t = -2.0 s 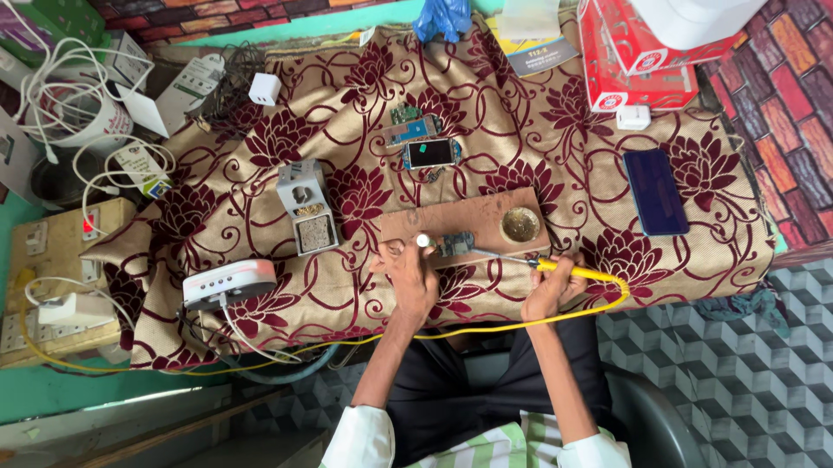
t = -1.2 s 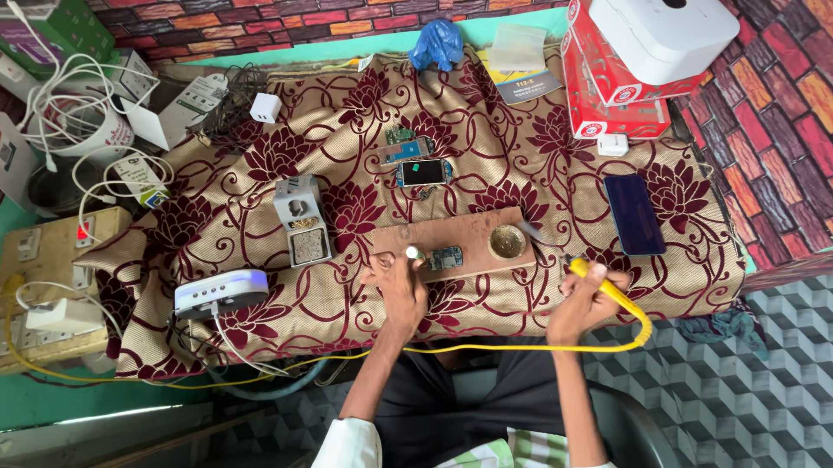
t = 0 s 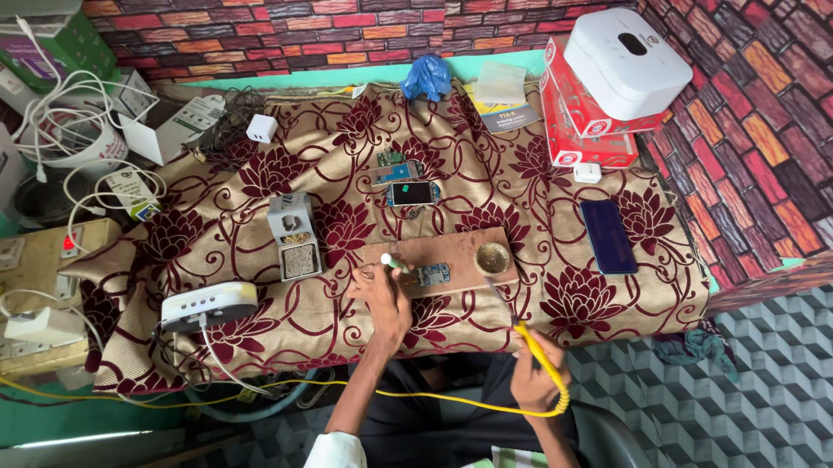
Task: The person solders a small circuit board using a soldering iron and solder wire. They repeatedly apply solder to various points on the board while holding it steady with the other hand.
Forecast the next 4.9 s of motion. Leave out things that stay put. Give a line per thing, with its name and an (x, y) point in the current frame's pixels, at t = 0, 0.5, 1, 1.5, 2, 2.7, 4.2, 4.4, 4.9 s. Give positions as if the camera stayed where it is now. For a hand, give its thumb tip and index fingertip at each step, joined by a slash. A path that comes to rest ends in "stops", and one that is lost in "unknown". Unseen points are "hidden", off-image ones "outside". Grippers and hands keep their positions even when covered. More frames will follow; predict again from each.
yellow soldering iron: (525, 333) (565, 294) (561, 312) (575, 328) (561, 334) (566, 353) (583, 365) (581, 372) (543, 364)
green solder wire tube with white cap: (393, 263) (394, 259) (395, 259) (397, 263) (479, 206) (489, 206) (497, 264) (492, 240) (451, 214)
left hand: (394, 274)/(401, 270) (393, 270)/(401, 269) (397, 269)/(402, 269) (396, 274)/(399, 268) (468, 227)/(475, 209) (472, 233)/(484, 207) (482, 272)/(497, 263) (478, 255)/(495, 240) (445, 236)/(450, 218)
right hand: (529, 340)/(539, 335) (574, 299)/(574, 296) (573, 313)/(567, 311) (581, 332)/(583, 329) (571, 339)/(573, 338) (575, 357)/(578, 355) (592, 373)/(595, 374) (592, 379)/(595, 379) (553, 371)/(554, 369)

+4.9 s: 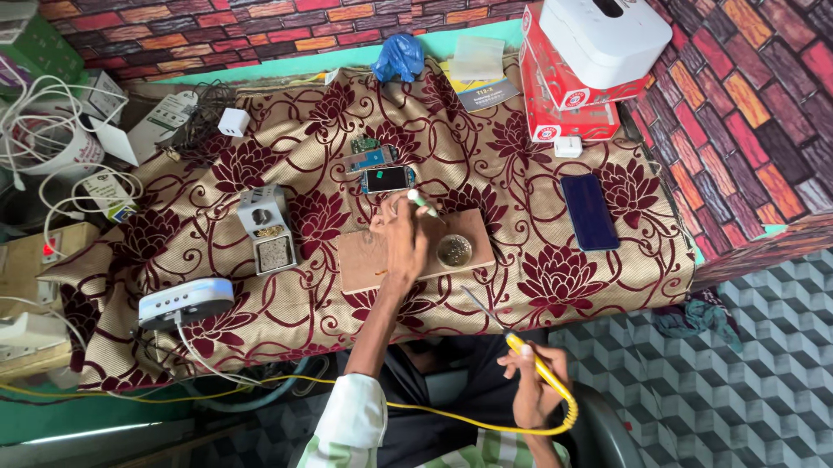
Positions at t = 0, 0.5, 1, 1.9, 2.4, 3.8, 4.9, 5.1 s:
yellow soldering iron: (517, 344) (542, 300) (539, 343) (537, 350) (558, 351) (516, 292) (536, 273) (541, 282)
green solder wire tube with white cap: (420, 202) (424, 210) (434, 278) (416, 254) (440, 290) (370, 271) (363, 268) (362, 264)
left hand: (416, 224)/(420, 205) (416, 235)/(421, 215) (427, 287)/(437, 265) (420, 269)/(416, 250) (442, 298)/(445, 282) (374, 270)/(373, 261) (368, 270)/(367, 259) (368, 268)/(366, 258)
right hand: (527, 350)/(528, 349) (544, 310)/(551, 307) (548, 350)/(551, 348) (545, 358)/(550, 357) (565, 364)/(570, 362) (517, 300)/(528, 291) (557, 281)/(543, 278) (564, 278)/(548, 288)

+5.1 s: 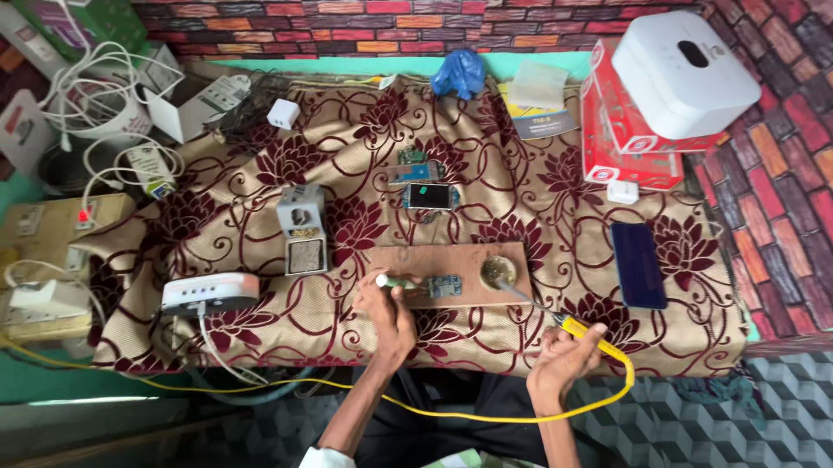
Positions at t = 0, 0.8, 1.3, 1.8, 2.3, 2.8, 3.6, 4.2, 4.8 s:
yellow soldering iron: (574, 328) (527, 308) (525, 308) (521, 306) (503, 279) (503, 296) (488, 291) (509, 312) (485, 328)
green solder wire tube with white cap: (392, 282) (411, 290) (412, 284) (413, 285) (417, 284) (420, 281) (414, 279) (413, 280) (412, 291)
left hand: (397, 287)/(397, 276) (411, 299)/(415, 286) (411, 305)/(417, 286) (412, 303)/(417, 288) (416, 300)/(417, 282) (416, 296)/(427, 282) (415, 290)/(416, 279) (411, 298)/(413, 283) (408, 306)/(417, 280)
right hand: (601, 329)/(581, 335) (549, 300)/(536, 312) (548, 301)/(535, 306) (543, 296)/(531, 308) (506, 265)/(515, 287) (503, 286)/(516, 305) (482, 282)/(493, 298) (516, 304)/(522, 323) (486, 314)/(497, 335)

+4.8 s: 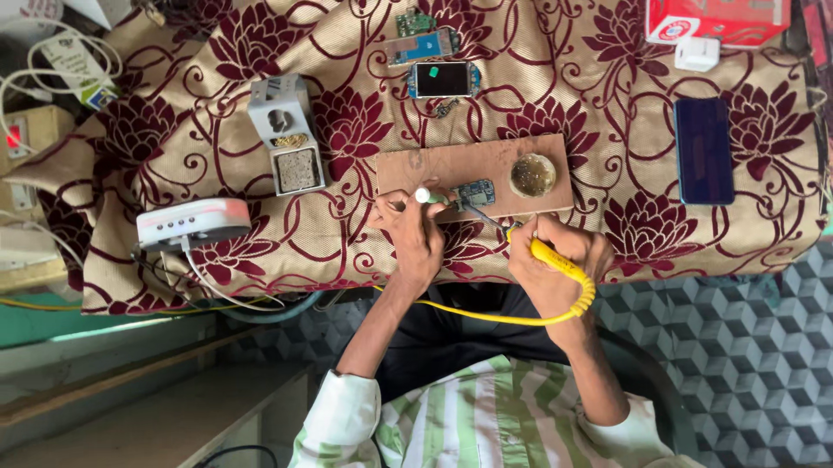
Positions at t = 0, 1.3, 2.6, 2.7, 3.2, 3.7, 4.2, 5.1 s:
yellow soldering iron: (523, 242) (594, 264) (560, 227) (559, 224) (542, 224) (538, 222) (525, 196) (518, 194)
left hand: (426, 213)/(436, 184) (426, 203)/(433, 178) (432, 194)/(435, 176) (435, 193)/(437, 178) (433, 192)/(439, 183) (436, 196)/(442, 180) (435, 202)/(440, 186) (402, 211)/(423, 188)
right hand: (524, 225)/(538, 251) (650, 327)/(630, 263) (621, 256)/(588, 238) (621, 248)/(585, 235) (597, 230)/(562, 224) (582, 217)/(550, 223) (550, 170)/(531, 185) (520, 165)/(520, 181)

